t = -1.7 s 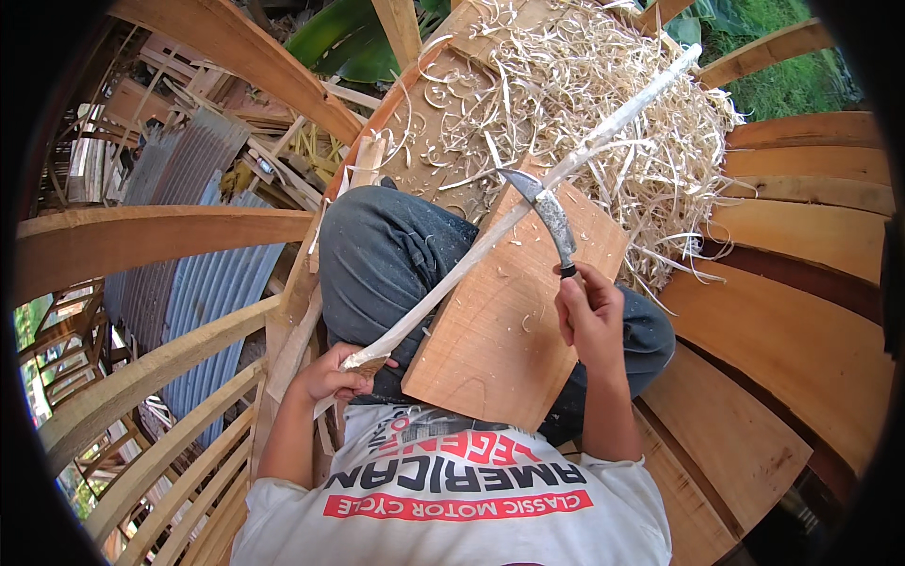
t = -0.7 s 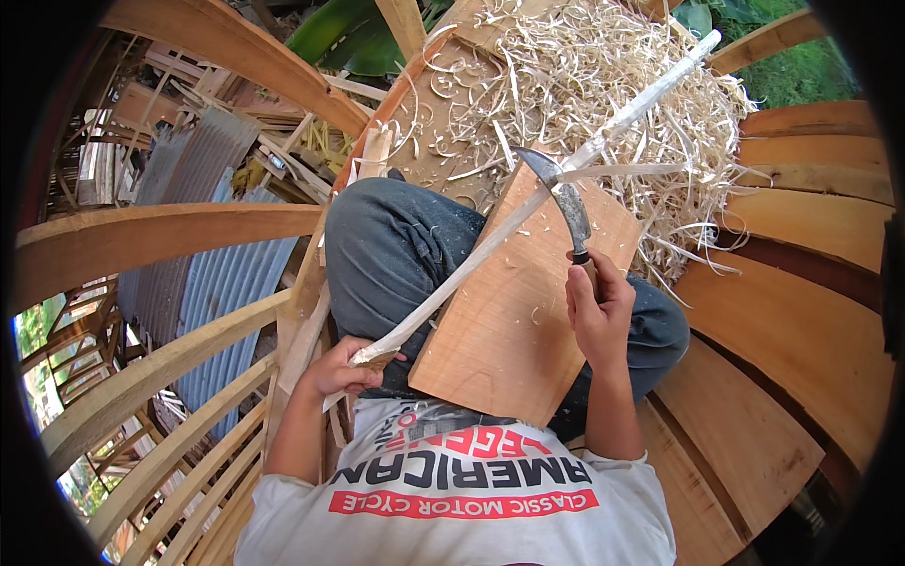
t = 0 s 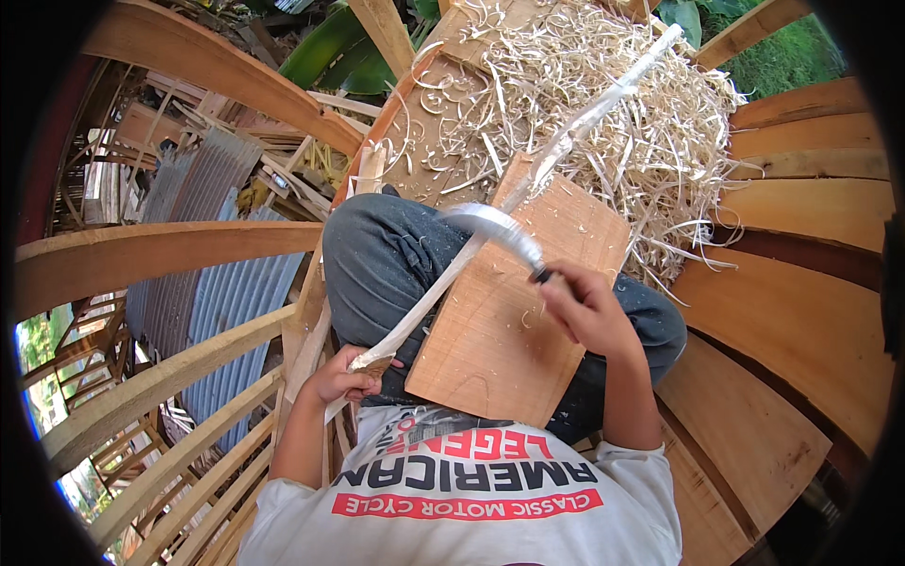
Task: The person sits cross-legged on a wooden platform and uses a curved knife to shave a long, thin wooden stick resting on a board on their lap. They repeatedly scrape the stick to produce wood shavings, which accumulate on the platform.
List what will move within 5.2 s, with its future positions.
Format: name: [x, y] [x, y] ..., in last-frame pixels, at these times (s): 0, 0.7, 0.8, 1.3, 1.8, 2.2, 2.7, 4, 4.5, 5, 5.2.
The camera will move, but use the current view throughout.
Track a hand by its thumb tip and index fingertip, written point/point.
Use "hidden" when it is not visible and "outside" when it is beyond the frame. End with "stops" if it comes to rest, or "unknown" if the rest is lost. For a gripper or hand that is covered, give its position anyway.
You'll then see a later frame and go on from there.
curved knife: [516, 241] [590, 226] [590, 231] [493, 264] [609, 163] [500, 255] [497, 221] [475, 217] [491, 115] [502, 102] [508, 120]
long thin wooden stick: [506, 209] [505, 201] [500, 201] [505, 198] [505, 205] [503, 209] [480, 199] [454, 187] [445, 182] [446, 177] [471, 163]
left hand: [373, 388]/[396, 366] [367, 389]/[394, 367] [369, 389]/[395, 365] [371, 387]/[398, 366] [374, 386]/[400, 369] [374, 385]/[399, 368] [380, 382]/[402, 365] [383, 379]/[401, 366] stops
right hand: [558, 270]/[549, 266] [583, 275]/[590, 260] [580, 280]/[583, 264] [510, 286]/[541, 291] [603, 189]/[624, 227] [511, 269]/[550, 283] [500, 235]/[555, 246] [477, 235]/[532, 239] [484, 135]/[544, 157] [497, 117]/[554, 136] [513, 155]/[546, 177]

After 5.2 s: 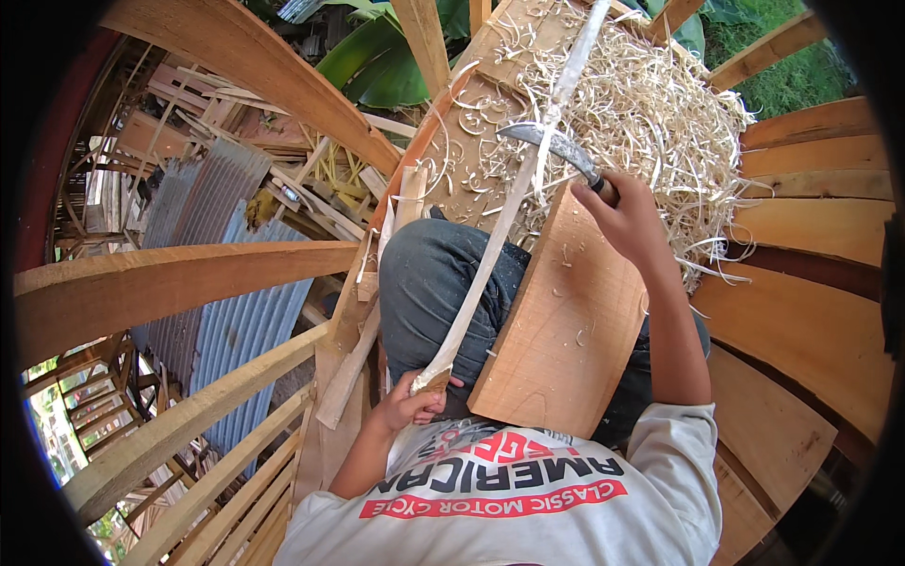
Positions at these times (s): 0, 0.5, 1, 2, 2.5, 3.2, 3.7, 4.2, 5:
curved knife: [568, 151] [587, 186] [549, 252] [583, 268] [531, 283] [586, 184] [579, 184] [517, 281] [538, 268]
long thin wooden stick: [520, 187] [536, 190] [534, 191] [538, 201] [527, 204] [535, 210] [529, 208] stops
left hand: [438, 397]/[457, 383] [429, 397]/[452, 382] [429, 397]/[449, 383] [440, 398]/[447, 384] [452, 394]/[446, 379] [459, 398]/[448, 376] [456, 396]/[447, 378] stops
right hand: [575, 186]/[600, 207] [597, 232]/[603, 232] [600, 249]/[587, 264] [590, 312]/[584, 308] [548, 306]/[578, 310] [583, 215]/[623, 231] [585, 210]/[614, 233] [563, 306]/[548, 317] [606, 272]/[581, 284]

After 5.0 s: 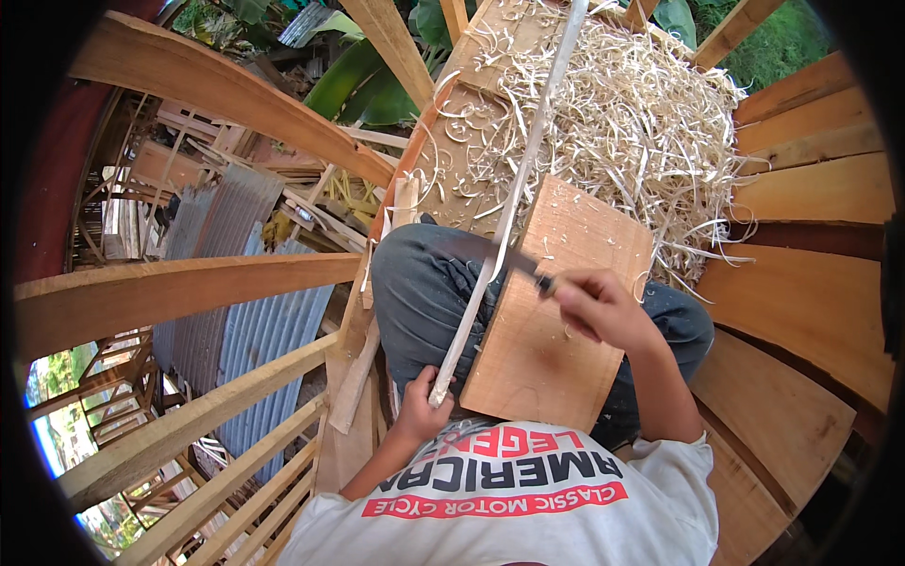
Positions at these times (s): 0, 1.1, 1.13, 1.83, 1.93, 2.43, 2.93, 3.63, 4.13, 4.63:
curved knife: [515, 260] [553, 193] [553, 192] [541, 215] [545, 209] [563, 173] [523, 247] [577, 211] [545, 264] [517, 251]
long thin wooden stick: [513, 201] [497, 195] [498, 195] [496, 192] [498, 191] [506, 190] [507, 187] [498, 176] [492, 187] [499, 185]
right hand: [582, 258]/[560, 273] [571, 249]/[572, 250] [570, 249]/[573, 248] [574, 255]/[566, 278] [578, 247]/[567, 262] [580, 231]/[579, 232] [571, 251]/[560, 268] [588, 267]/[580, 265] [562, 290]/[587, 305] [528, 266]/[567, 269]

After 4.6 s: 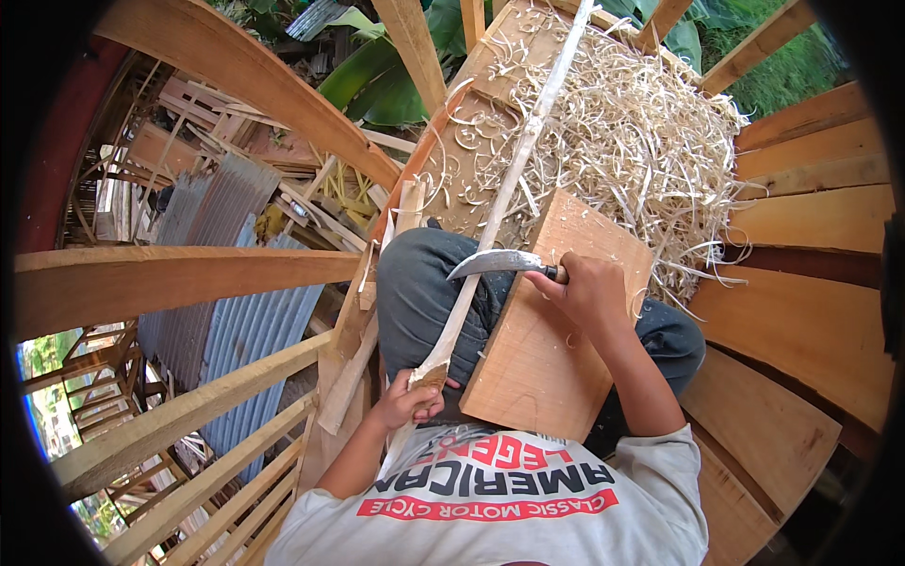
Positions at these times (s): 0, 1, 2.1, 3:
curved knife: [522, 262] [550, 148] [521, 157] [513, 208]
long thin wooden stick: [506, 195] [495, 200] [479, 191] [481, 183]
left hand: [436, 390]/[453, 384] [443, 389]/[461, 386] [427, 376]/[452, 386] [420, 367]/[447, 383]
right hand: [531, 276]/[569, 282] [553, 166]/[592, 196] [529, 188]/[558, 194] [555, 177]/[575, 187]

